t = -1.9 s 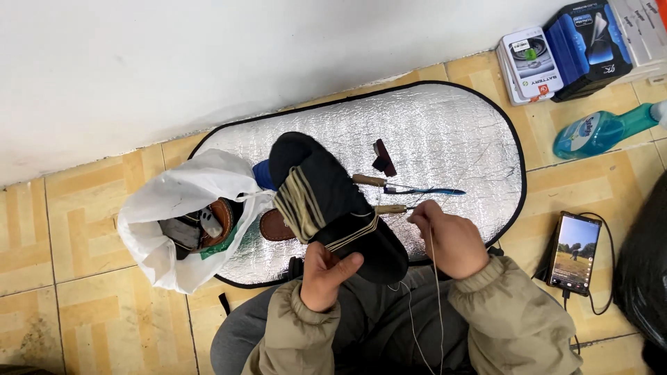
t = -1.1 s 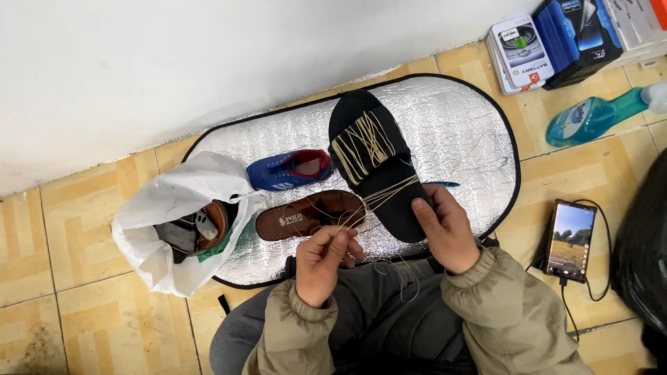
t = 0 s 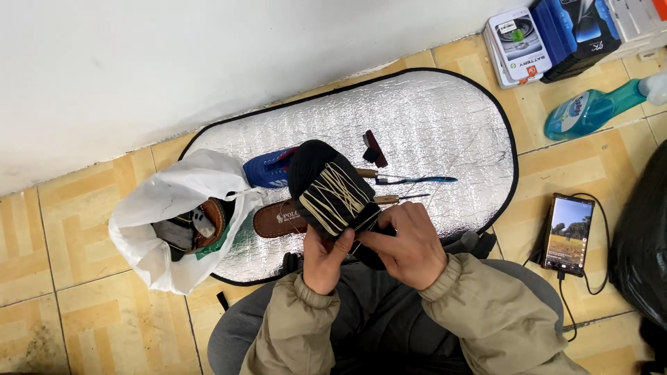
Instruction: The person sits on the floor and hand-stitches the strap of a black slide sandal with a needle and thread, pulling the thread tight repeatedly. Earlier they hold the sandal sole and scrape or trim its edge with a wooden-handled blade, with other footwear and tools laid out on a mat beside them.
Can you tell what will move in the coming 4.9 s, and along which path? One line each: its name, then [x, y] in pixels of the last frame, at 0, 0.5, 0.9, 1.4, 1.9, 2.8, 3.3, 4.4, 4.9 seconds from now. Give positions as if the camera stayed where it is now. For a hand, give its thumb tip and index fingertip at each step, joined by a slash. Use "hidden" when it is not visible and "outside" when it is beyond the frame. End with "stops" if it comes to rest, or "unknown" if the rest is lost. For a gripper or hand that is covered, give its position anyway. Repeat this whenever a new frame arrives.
black slide sandal: [338, 200] [300, 201] [293, 199] [365, 188] [370, 186] [366, 197] [376, 172] [307, 186] [360, 189]
beige thread: [365, 231] [377, 200] [376, 200] [378, 218] [364, 221] [358, 233] [432, 264] [372, 216] [360, 217]
left hand: [349, 235]/[334, 205] [302, 218]/[289, 208] [294, 222]/[289, 203] [332, 230]/[339, 206] [340, 233]/[339, 226] [331, 245]/[340, 245] [432, 368]/[428, 355] [313, 222]/[312, 206] [351, 223]/[352, 234]
right hand: [368, 235]/[359, 235] [425, 208]/[420, 212] [446, 217]/[434, 203] [395, 217]/[387, 207] [403, 206]/[388, 201] [397, 211]/[381, 202] [403, 210]/[399, 196] [409, 226]/[402, 217] [385, 228]/[387, 209]

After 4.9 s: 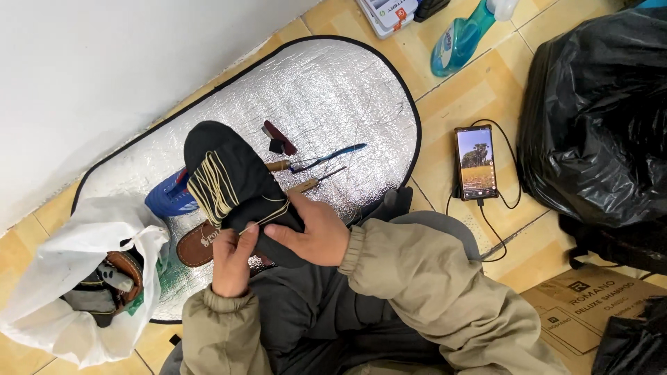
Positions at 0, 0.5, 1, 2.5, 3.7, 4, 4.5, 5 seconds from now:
black slide sandal: [242, 193] [246, 191] [254, 176] [140, 229] [263, 172] [247, 189] [234, 192] [223, 196]
beige thread: [261, 219] [259, 219] [261, 222] [259, 218] [353, 260] [270, 221] [263, 222] [254, 215]
left hand: [251, 229]/[259, 238] [252, 219]/[211, 219] [250, 233]/[257, 241] [203, 275]/[192, 246] [381, 364]/[389, 354] [260, 265]/[210, 247] [254, 249]/[211, 238] [244, 237]/[239, 229]
right hand: [269, 228]/[274, 205] [269, 225]/[278, 181] [275, 216]/[289, 171] [314, 209]/[312, 204] [285, 209]/[293, 183] [278, 225]/[275, 199] [277, 226]/[271, 197] [449, 178]/[438, 162]

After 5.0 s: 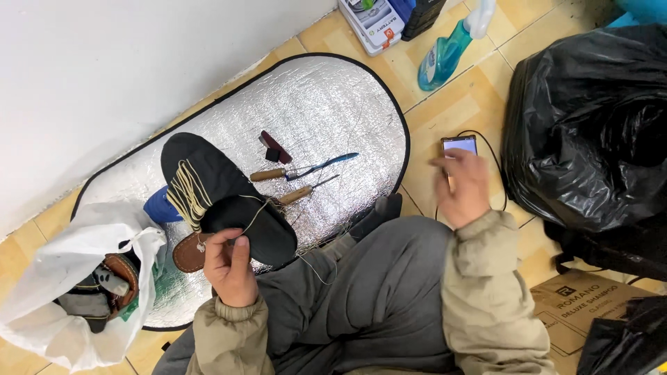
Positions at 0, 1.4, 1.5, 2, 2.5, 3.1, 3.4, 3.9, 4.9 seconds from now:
beige thread: [253, 219] [244, 211] stops
left hand: [243, 240]/[239, 232] [231, 237]/[228, 234] stops
right hand: [441, 184]/[430, 168] [474, 186]/[473, 175] [478, 183]/[479, 168] [477, 187]/[476, 173] [473, 196]/[469, 177] [476, 195]/[472, 187] [477, 196]/[471, 195] [483, 197]/[479, 194] [499, 197]/[492, 190]

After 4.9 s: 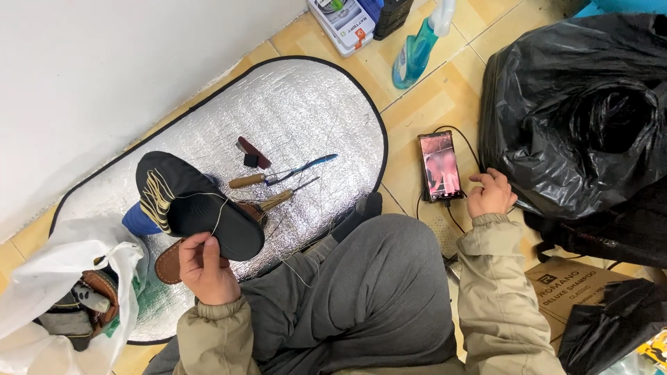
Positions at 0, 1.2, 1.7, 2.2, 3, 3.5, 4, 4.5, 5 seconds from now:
black slide sandal: [196, 206] [199, 205] [199, 205] [218, 200] [247, 176] [280, 152] [281, 164] [227, 234] [264, 244]
beige thread: [220, 217] [222, 216] [223, 215] [243, 216] [236, 229] [142, 286] [271, 264] hidden hidden
left hand: [208, 241]/[205, 239] [210, 243]/[206, 240] [211, 242]/[208, 240] [230, 235]/[227, 234] [200, 248]/[195, 245] outside [115, 319]/[101, 299] [220, 250]/[170, 217] [247, 267]/[236, 221]
right hand: [479, 188]/[472, 182] [474, 198]/[482, 174] [474, 200]/[480, 177] [398, 220]/[373, 200] [262, 187]/[261, 159] [293, 159]/[294, 141] [302, 175]/[287, 150] [244, 239]/[255, 219] [266, 210]/[264, 202]

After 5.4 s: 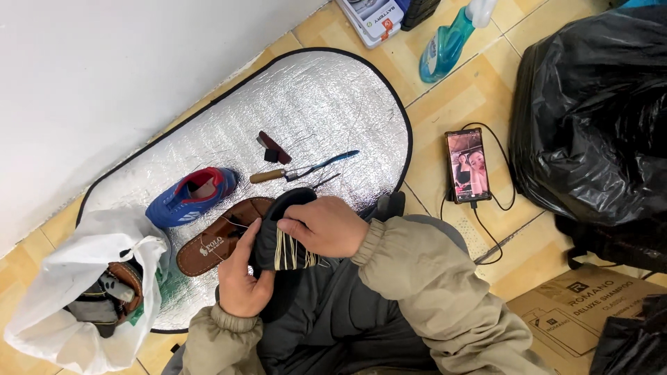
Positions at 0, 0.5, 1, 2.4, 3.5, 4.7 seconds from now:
black slide sandal: [285, 248] [287, 246] [286, 244] [282, 251] [298, 272] [301, 265]
beige thread: hidden hidden hidden hidden [290, 237] [309, 265]
left hand: [267, 264]/[257, 223] [266, 264]/[257, 222] [266, 264]/[255, 220] [274, 260]/[254, 226] [282, 259]/[274, 227] [290, 260]/[279, 235]
right hand: [285, 223]/[296, 227] [289, 213]/[288, 208] [284, 218]/[296, 215] [295, 211]/[263, 210] [291, 195]/[291, 201] [284, 213]/[298, 223]

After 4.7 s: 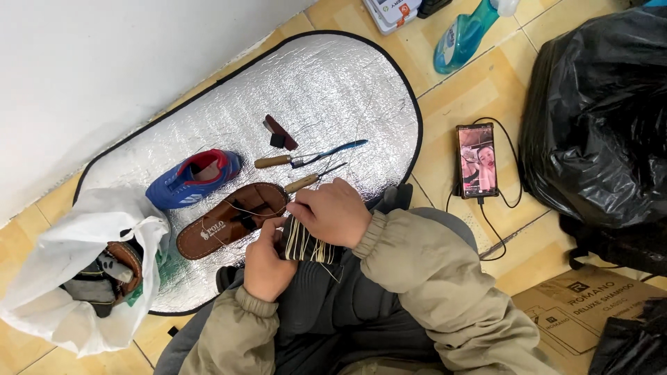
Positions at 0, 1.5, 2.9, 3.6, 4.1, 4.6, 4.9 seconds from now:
black slide sandal: [308, 255] [290, 238] [292, 235] [293, 236] [292, 238] [294, 238] [276, 221]
beige thread: [318, 255] [312, 239] [316, 253] [320, 256] [321, 259] [321, 260] hidden
left hand: [297, 249]/[286, 224] [284, 245]/[258, 205] [281, 238]/[262, 205] [282, 243]/[262, 207] [284, 244]/[261, 208] [284, 244]/[261, 209] [271, 237]/[225, 208]
right hand: [294, 201]/[307, 212] [291, 206]/[281, 183] [478, 172]/[498, 159] [483, 159]/[498, 154] [490, 161]/[499, 161] [500, 176]/[512, 160] [302, 257]/[279, 181]

